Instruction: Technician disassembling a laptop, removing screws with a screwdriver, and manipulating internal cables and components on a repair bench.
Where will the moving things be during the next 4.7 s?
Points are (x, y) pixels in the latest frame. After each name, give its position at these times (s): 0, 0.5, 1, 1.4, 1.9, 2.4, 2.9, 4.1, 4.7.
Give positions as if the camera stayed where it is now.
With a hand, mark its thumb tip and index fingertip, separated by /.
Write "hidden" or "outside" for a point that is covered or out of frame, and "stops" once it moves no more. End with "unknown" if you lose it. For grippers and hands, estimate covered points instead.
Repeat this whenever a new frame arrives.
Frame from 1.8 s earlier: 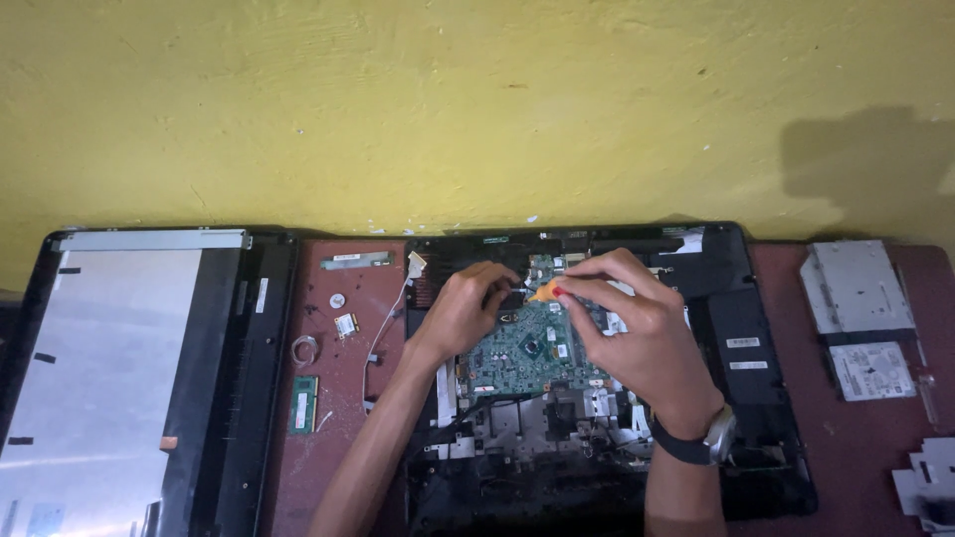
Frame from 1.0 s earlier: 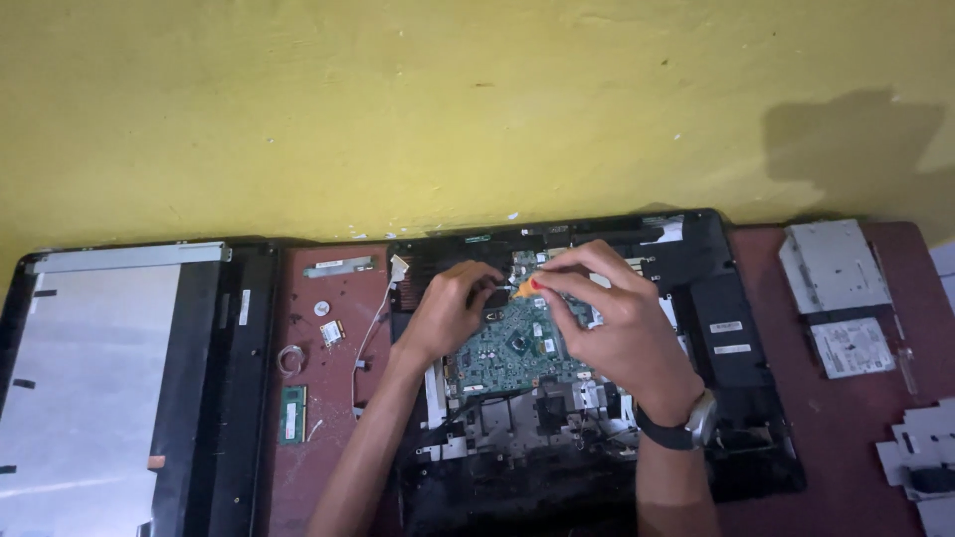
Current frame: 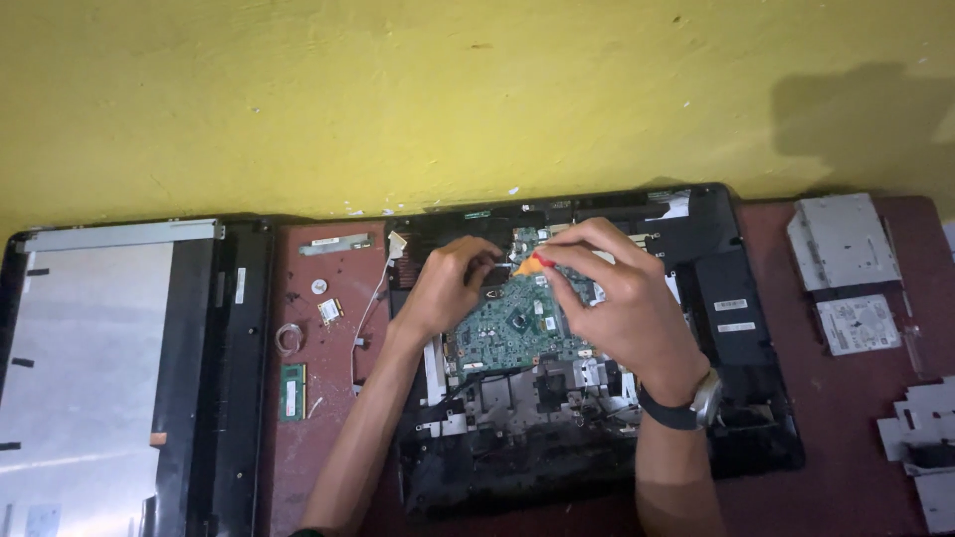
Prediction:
left hand: (488, 272)/(501, 258) (494, 256)/(507, 244) (490, 277)/(502, 261) (489, 283)/(495, 260) (491, 283)/(499, 264) (493, 293)/(499, 262) stops
right hand: (546, 268)/(536, 257) (546, 260)/(540, 249) (536, 249)/(528, 236) (540, 248)/(534, 234) (536, 249)/(529, 234) (535, 252)/(530, 235) (538, 251)/(531, 234) (531, 253)/(524, 236) (527, 256)/(522, 240)

